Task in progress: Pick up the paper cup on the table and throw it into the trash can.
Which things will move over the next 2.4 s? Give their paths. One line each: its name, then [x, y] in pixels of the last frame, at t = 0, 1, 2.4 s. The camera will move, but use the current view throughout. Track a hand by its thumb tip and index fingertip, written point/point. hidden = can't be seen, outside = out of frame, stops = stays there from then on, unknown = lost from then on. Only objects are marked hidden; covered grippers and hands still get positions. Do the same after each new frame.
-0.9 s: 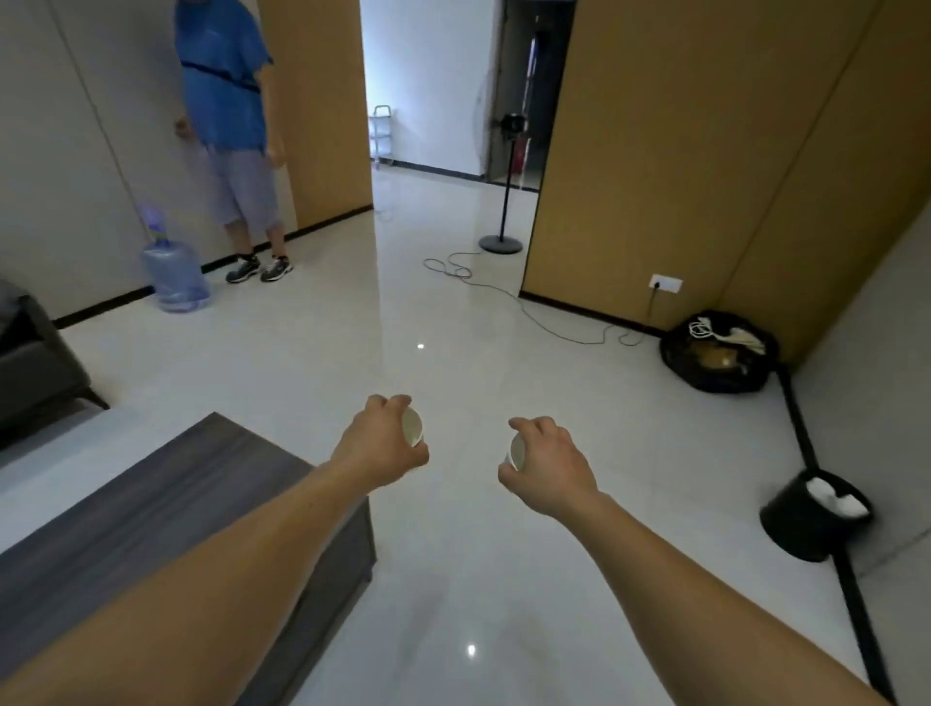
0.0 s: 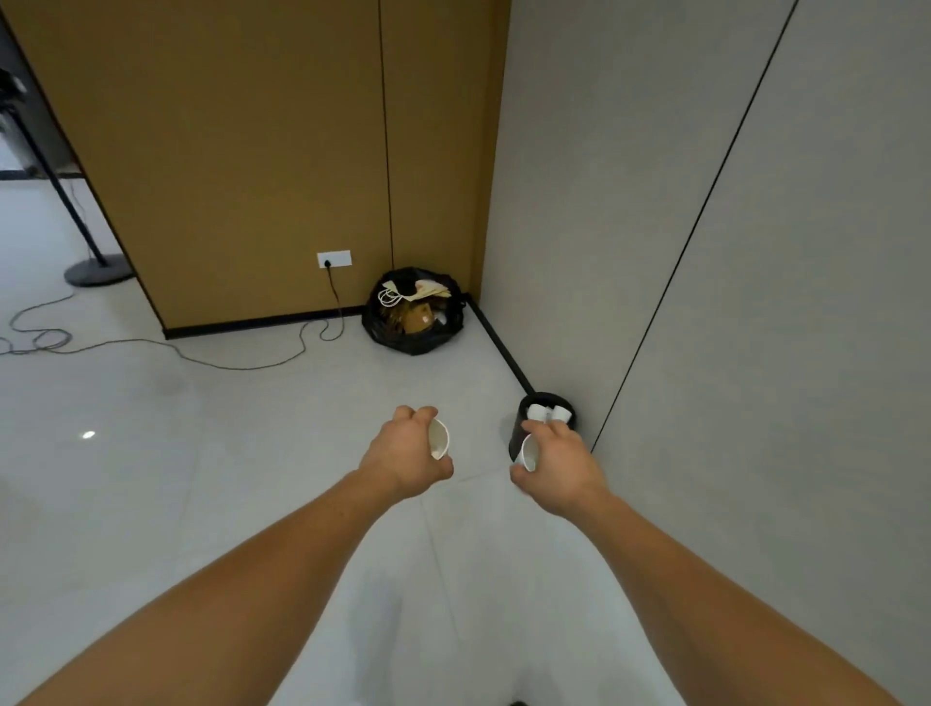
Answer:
white paper cup: [436, 438] [549, 293] [544, 410]
white paper cup: [529, 453] [587, 302] [556, 413]
left hand: [452, 461]/[431, 406] [556, 301]/[548, 282] [545, 419]/[543, 402]
right hand: [512, 463]/[525, 418] [578, 304]/[586, 290] [549, 414]/[556, 405]

